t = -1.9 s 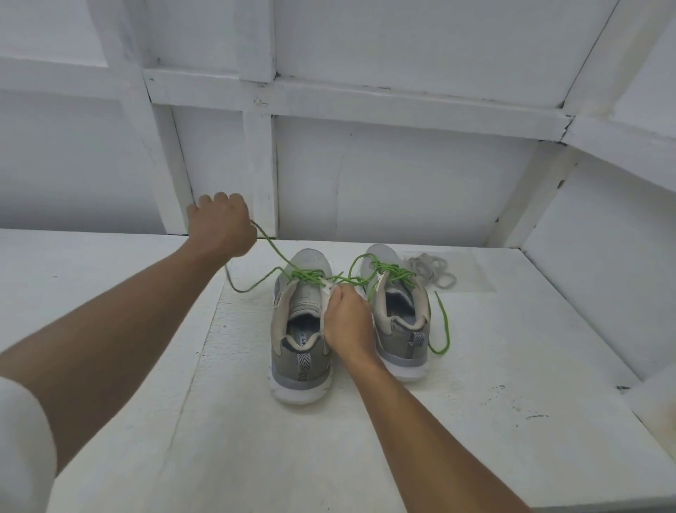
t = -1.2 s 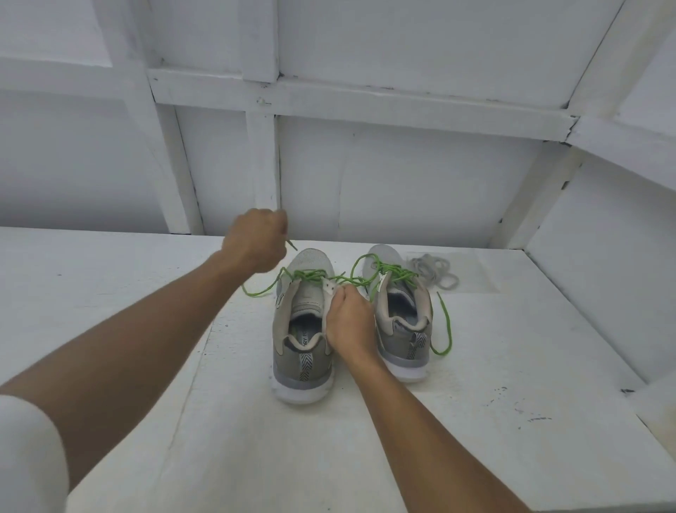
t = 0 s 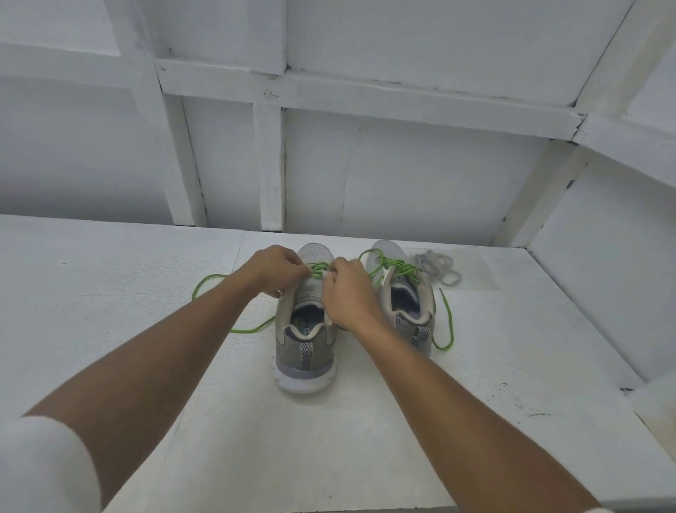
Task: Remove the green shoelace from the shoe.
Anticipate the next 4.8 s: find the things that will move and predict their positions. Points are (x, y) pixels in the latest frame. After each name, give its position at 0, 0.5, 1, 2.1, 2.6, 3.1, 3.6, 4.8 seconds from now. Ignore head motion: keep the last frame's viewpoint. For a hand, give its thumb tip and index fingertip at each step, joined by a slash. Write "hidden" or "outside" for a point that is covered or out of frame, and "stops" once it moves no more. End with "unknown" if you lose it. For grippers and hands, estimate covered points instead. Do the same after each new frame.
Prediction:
green shoelace: (317, 271) (298, 270) (309, 268) (312, 268) (300, 271) (319, 267) (322, 267) (330, 271)
left hand: (308, 267)/(305, 271) (288, 265)/(297, 271) (284, 267)/(297, 271) (286, 268)/(293, 276) (286, 270)/(295, 277) (284, 267)/(293, 273) (286, 267)/(296, 273) (303, 253)/(305, 256)
right hand: (330, 271)/(330, 269) (312, 265)/(299, 267) (341, 250)/(341, 243) (332, 244)/(324, 243) (311, 269)/(305, 270) (324, 243)/(319, 227) (358, 217)/(351, 210) (348, 248)/(349, 246)

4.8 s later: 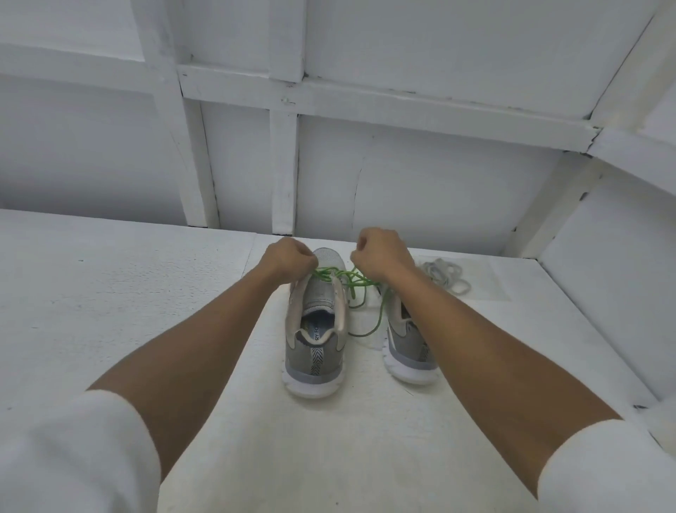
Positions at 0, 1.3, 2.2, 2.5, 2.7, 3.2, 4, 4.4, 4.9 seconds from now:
green shoelace: (340, 276) (328, 273) (326, 272) (350, 277) (328, 272) (351, 278) (350, 278) (316, 271) (307, 270)
left hand: (314, 258)/(316, 261) (310, 245)/(303, 246) (307, 236)/(311, 243) (331, 274)/(325, 273) (289, 234)/(285, 226) (345, 282)/(335, 277) (338, 276)/(330, 276) (262, 224)/(256, 225) (233, 221)/(225, 230)
right hand: (359, 254)/(360, 253) (353, 287)/(348, 300) stops

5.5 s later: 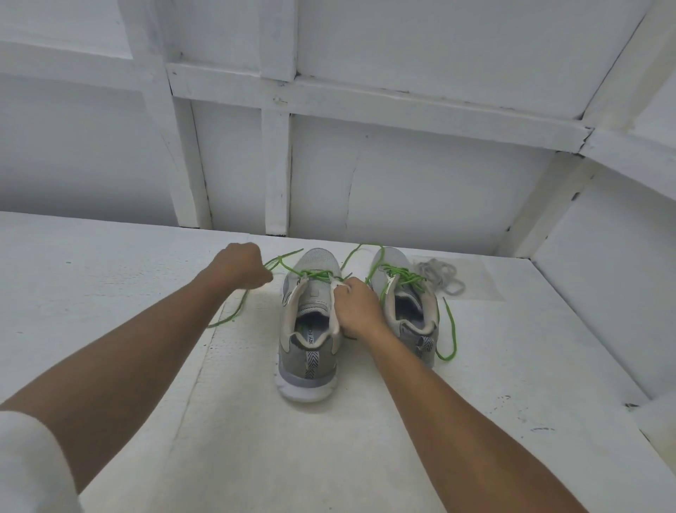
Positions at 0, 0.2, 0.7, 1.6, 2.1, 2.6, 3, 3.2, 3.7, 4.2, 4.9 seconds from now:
green shoelace: (307, 275) (319, 275) (309, 272) (311, 274) (324, 272) (327, 272) (309, 274) (322, 273) (308, 274) (331, 270) (335, 268)
left hand: (266, 275)/(251, 271) (302, 264)/(293, 271) (297, 271)/(296, 280) stops
right hand: (343, 284)/(339, 294) (335, 280)/(335, 288) (315, 271)/(305, 275) (315, 267)/(312, 256) (353, 235)/(349, 212) (343, 236)/(334, 235) (314, 270)/(308, 263) (334, 248)/(327, 251) (313, 273)/(311, 271) (346, 234)/(338, 213) (353, 237)/(342, 243)

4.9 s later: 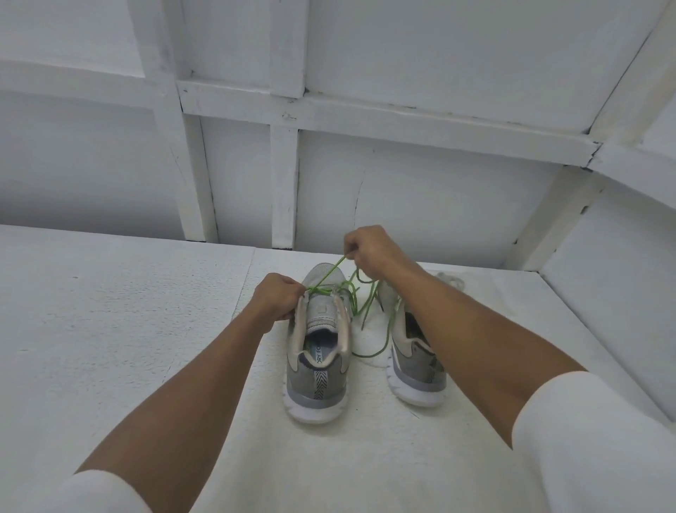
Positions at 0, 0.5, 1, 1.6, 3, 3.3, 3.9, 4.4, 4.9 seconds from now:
green shoelace: (343, 283) (348, 278) (352, 285) (361, 314) (346, 290) (355, 290) (330, 290) (331, 289) (351, 292)
left hand: (300, 288)/(307, 294) (301, 289)/(307, 296) (301, 290)/(303, 297) (329, 284)/(331, 284) (310, 262)/(308, 255) (351, 288)/(330, 290) (300, 241)/(296, 231) (287, 240)/(282, 233) (334, 296)/(327, 295)
right hand: (362, 252)/(351, 258) (397, 233)/(384, 232) (396, 257)/(385, 259) (332, 283)/(349, 299) (349, 302)/(348, 305) (354, 301)/(351, 304) (351, 301)/(349, 304) (351, 300)/(345, 299) (355, 302)/(350, 305)

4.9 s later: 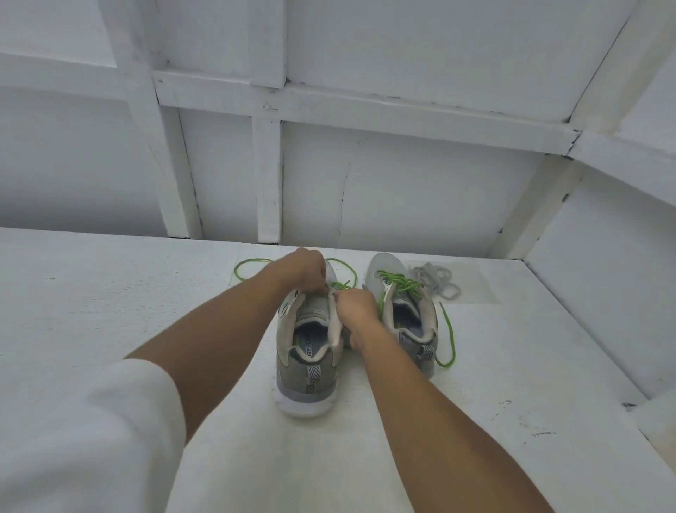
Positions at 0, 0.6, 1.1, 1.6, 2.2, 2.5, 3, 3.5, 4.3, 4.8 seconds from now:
green shoelace: (339, 285) (304, 280) (319, 282) (305, 282) (319, 285) (316, 285) (339, 280) (337, 282) (341, 282) (357, 305)
left hand: (322, 290)/(315, 289) (248, 243)/(243, 245) (289, 271)/(280, 266) (235, 284)/(232, 291) (305, 281)/(288, 285) (294, 284)/(288, 286) stops
right hand: (342, 294)/(338, 298) (343, 297)/(335, 305) (345, 297)/(334, 303) (334, 292)/(332, 299) (335, 280)/(327, 278) (339, 279)/(330, 281) (387, 242)/(375, 236) (363, 255)/(347, 257) (366, 245)/(348, 240) (340, 274)/(324, 275)

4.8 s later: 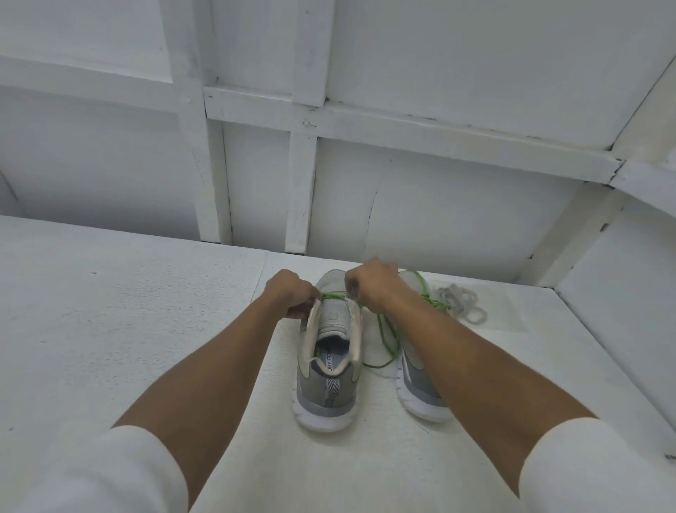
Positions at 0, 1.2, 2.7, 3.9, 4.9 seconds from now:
green shoelace: (380, 323) (371, 302) (399, 311) (414, 251) (416, 227)
left hand: (322, 296)/(313, 299) (322, 298)/(315, 300) (403, 157)/(411, 199) (430, 167)/(451, 200) (425, 155)/(451, 188)
right hand: (365, 290)/(349, 289) (370, 278)/(357, 259) (420, 213)/(415, 217) (403, 267)/(386, 273) (397, 293)/(378, 290)

